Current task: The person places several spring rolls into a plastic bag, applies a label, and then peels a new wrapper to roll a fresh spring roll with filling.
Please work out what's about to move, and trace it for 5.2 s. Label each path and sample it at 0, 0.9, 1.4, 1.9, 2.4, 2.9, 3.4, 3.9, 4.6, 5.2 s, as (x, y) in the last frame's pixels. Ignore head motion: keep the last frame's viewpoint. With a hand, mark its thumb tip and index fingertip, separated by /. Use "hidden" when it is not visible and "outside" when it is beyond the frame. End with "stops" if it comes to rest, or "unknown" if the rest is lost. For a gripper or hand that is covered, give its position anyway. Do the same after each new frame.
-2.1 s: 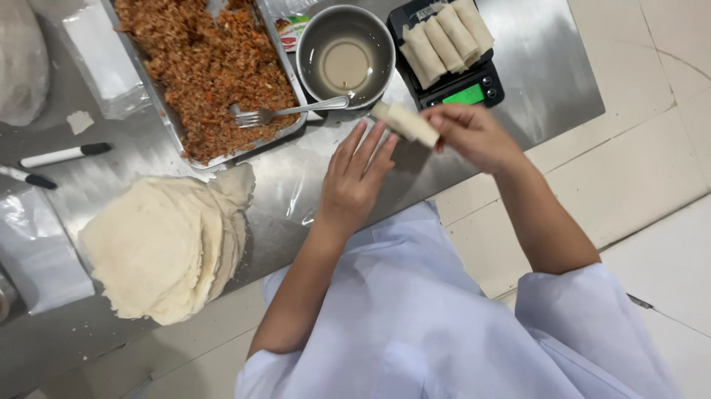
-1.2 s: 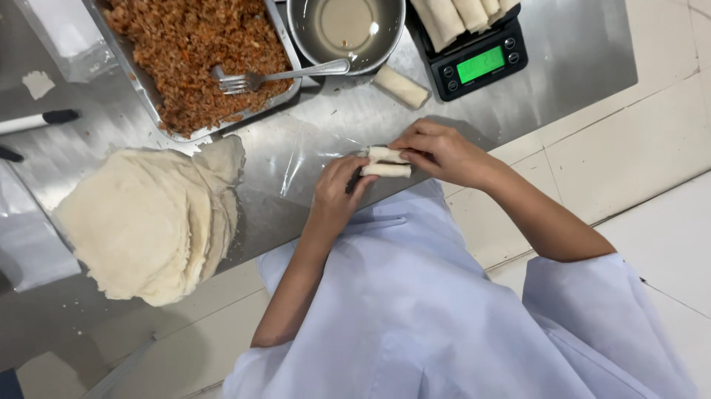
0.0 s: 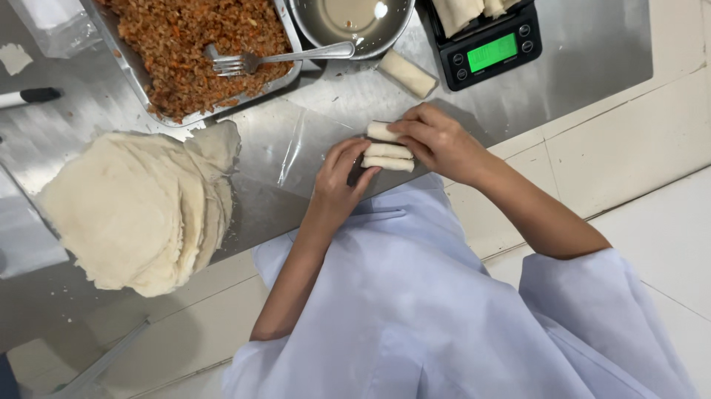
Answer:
spring roll: (388, 164) (387, 169) (385, 177) stops
spring roll: (389, 152) (389, 157) (386, 167) stops
spring roll: (387, 132) (392, 142) (389, 154) stops
spring roll: hidden (435, 21) (420, 48) (414, 43) (395, 120) (390, 129) (395, 129) (395, 128) (396, 128) (397, 133)
spring roll: hidden hidden hidden hidden hidden hidden (463, 2) (413, 105) (405, 108) (396, 118)
left hand: (378, 166)/(369, 141) (379, 177)/(368, 129) (379, 180)/(366, 134) (380, 180)/(366, 131) (380, 180)/(365, 126) (380, 174)/(367, 111) (380, 178)/(368, 117) (378, 178)/(367, 112) stops
right hand: (403, 137)/(393, 129) (458, 37)/(454, 13) (408, 147)/(393, 136) (424, 55)/(436, 51) (405, 127)/(397, 111) (401, 136)/(391, 129) (472, 16)/(480, 14) (429, 113)/(419, 96) (416, 113)/(409, 98) (409, 126)/(396, 119)

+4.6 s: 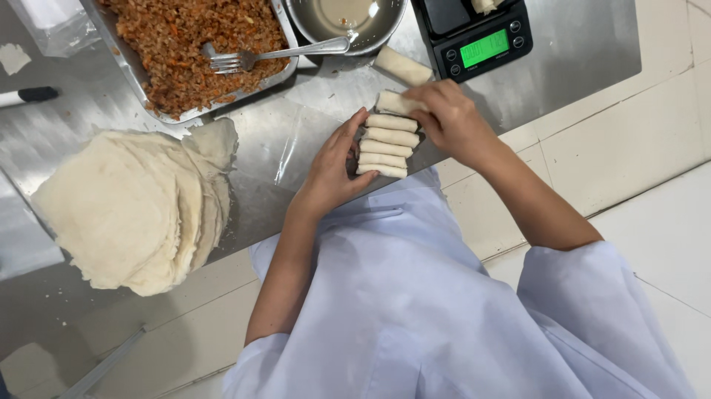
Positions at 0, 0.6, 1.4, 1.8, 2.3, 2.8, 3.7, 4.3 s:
spring roll: (382, 171) (385, 171) (382, 167) (379, 186) (374, 209) (368, 209) (346, 202) (339, 185)
spring roll: (382, 160) (385, 161) (383, 156) (377, 175) (371, 200) (364, 199) (345, 192) (342, 174)
spring roll: (386, 149) (387, 150) (383, 145) (376, 164) (367, 189) (360, 190) (344, 183) (344, 165)
spring roll: (391, 136) (392, 140) (385, 135) (376, 154) (365, 178) (359, 180) (345, 173) (348, 157)
spring roll: (391, 123) (392, 128) (387, 124) (376, 145) (362, 171) (354, 172) (346, 166) (351, 149)
spring roll: (400, 104) (391, 114) (393, 114) (380, 134) (363, 159) (355, 161) (351, 156) (356, 140)
clear plastic bag: hidden hidden (313, 158) (305, 145) (291, 153) (289, 162) (291, 168) (289, 157)
left hand: (374, 174)/(363, 110) (376, 174)/(363, 105) (343, 199)/(326, 181) (316, 179)/(315, 178) (324, 176)/(319, 178) (322, 183)/(324, 167) (320, 203)/(318, 197) (335, 201)/(335, 204)
right hand: (410, 109)/(403, 93) (404, 122)/(391, 115) (370, 168)/(381, 117) (392, 197)/(389, 136) (366, 210)/(352, 168) (361, 213)/(342, 171) (338, 203)/(340, 163) (329, 182)/(348, 148)

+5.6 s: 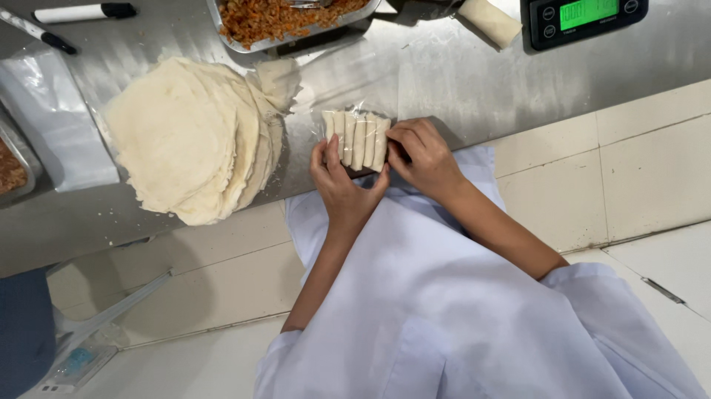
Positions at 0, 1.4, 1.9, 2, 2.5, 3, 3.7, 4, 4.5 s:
spring roll: (330, 133) hidden (348, 149) (352, 148) (329, 147) (329, 139) (334, 143) (336, 145) (336, 135)
spring roll: (339, 135) hidden (355, 143) (360, 143) (337, 140) (339, 136) (343, 140) (345, 142) (346, 130)
spring roll: (349, 139) hidden (364, 139) (368, 138) (347, 135) (349, 133) (354, 137) (356, 138) (356, 125)
spring roll: (359, 142) hidden (375, 134) (377, 134) (357, 132) (361, 131) (367, 137) (369, 140) (368, 123)
spring roll: (370, 142) hidden (385, 128) (388, 128) (365, 124) (373, 128) (378, 132) (380, 134) (382, 121)
spring roll: (381, 143) hidden (397, 122) (399, 122) (375, 115) (385, 127) (389, 129) (391, 130) (396, 118)
clear plastic bag: (358, 116) (383, 101) (368, 114) (368, 114) (342, 118) (352, 120) (349, 127) (356, 121) (357, 103)
left hand: (384, 164)/(333, 137) (404, 155)/(356, 136) (377, 179)/(356, 159) (373, 171)/(360, 158) (363, 183)/(360, 185) (399, 154)/(382, 152) (359, 178)/(360, 166) (385, 174)/(361, 158) (396, 148)/(383, 151)
right hand: (391, 139)/(386, 133) (393, 186)/(400, 155) (378, 195)/(390, 144) (371, 181)/(381, 138) (348, 162)/(366, 132) (411, 157)/(409, 162) (397, 156)/(373, 145) (411, 156)/(403, 143) (407, 164)/(402, 163)

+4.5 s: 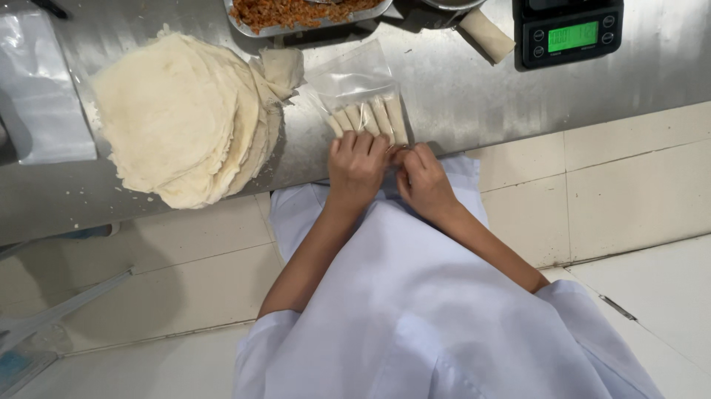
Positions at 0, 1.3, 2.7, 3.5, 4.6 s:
spring roll: (337, 129) (316, 136) (315, 132) (311, 128) (318, 142)
spring roll: (347, 124) (323, 127) (323, 123) (322, 122) (326, 133)
spring roll: (357, 121) (331, 117) (330, 114) (332, 117) (333, 123)
spring roll: (369, 120) (343, 110) (339, 104) (342, 109) (342, 114)
spring roll: (382, 119) (355, 105) (347, 93) (350, 100) (349, 104)
spring roll: (396, 117) (368, 104) (356, 83) (359, 91) (359, 93)
clear plastic bag: (360, 100) (341, 116) (337, 115) (345, 112) (345, 121)
left hand: (395, 145)/(381, 147) (358, 173)/(358, 173) (356, 179)/(353, 183) (364, 149)/(362, 139) (356, 172)/(359, 151)
right hand: (401, 164)/(397, 162) (358, 125)/(367, 133) (335, 142)/(331, 119) (370, 147)/(366, 139) (384, 146)/(387, 143)

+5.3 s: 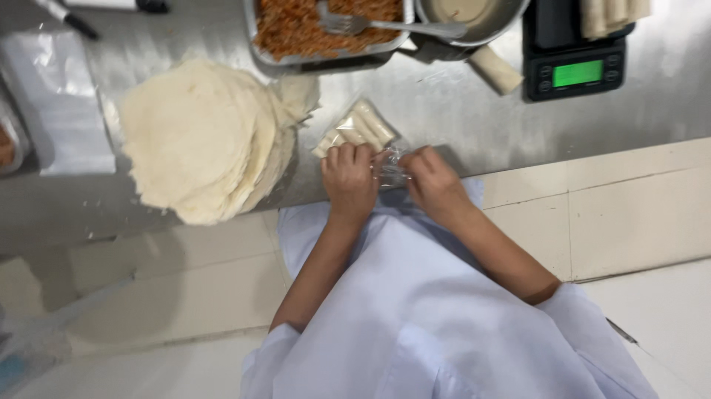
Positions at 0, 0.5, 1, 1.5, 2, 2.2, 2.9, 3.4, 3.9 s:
spring roll: hidden outside (511, 128) (464, 153) (466, 152) (468, 150) (459, 155) stops
spring roll: hidden hidden hidden (500, 102) (470, 139) (472, 137) (461, 141) stops
spring roll: hidden hidden hidden (579, 8) (579, 8) (573, 19) (479, 108) (472, 95) (481, 99)
left hand: (387, 153)/(369, 156) (389, 209)/(385, 173) (476, 116)/(503, 106) (451, 155)/(451, 144) (454, 152)/(456, 134) (454, 156)/(459, 132) (447, 157)/(444, 146) stops
right hand: (405, 168)/(402, 164) outside (550, 89)/(536, 76) (517, 109)/(512, 93) (529, 61)/(557, 43) (562, 52)/(577, 28) (489, 124)/(483, 108) (478, 113)/(477, 109) (607, 6)/outside

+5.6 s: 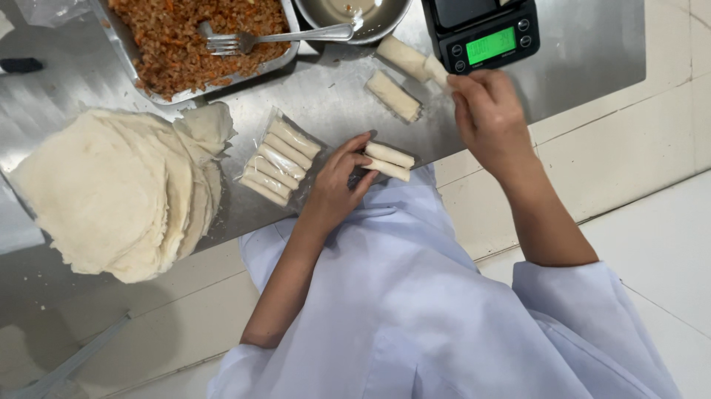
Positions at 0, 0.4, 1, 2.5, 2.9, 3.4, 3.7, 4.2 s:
spring roll: (393, 96) (393, 96) (393, 96) (393, 140) stops
spring roll: (440, 73) (431, 95) (431, 95) (398, 121) (389, 128) (394, 131) (389, 132) (395, 129)
spring roll: hidden hidden (385, 145) (384, 155) (383, 155) (381, 158) (377, 161) (383, 157)
spring roll: hidden hidden hidden hidden hidden outside outside (402, 106)
left hand: (376, 171)/(371, 164) (376, 171)/(371, 164) (375, 173)/(367, 166) (373, 177)/(368, 129) (374, 176)/(369, 121) (374, 176)/(373, 121) (372, 177)/(372, 122) (379, 180)/(379, 121)

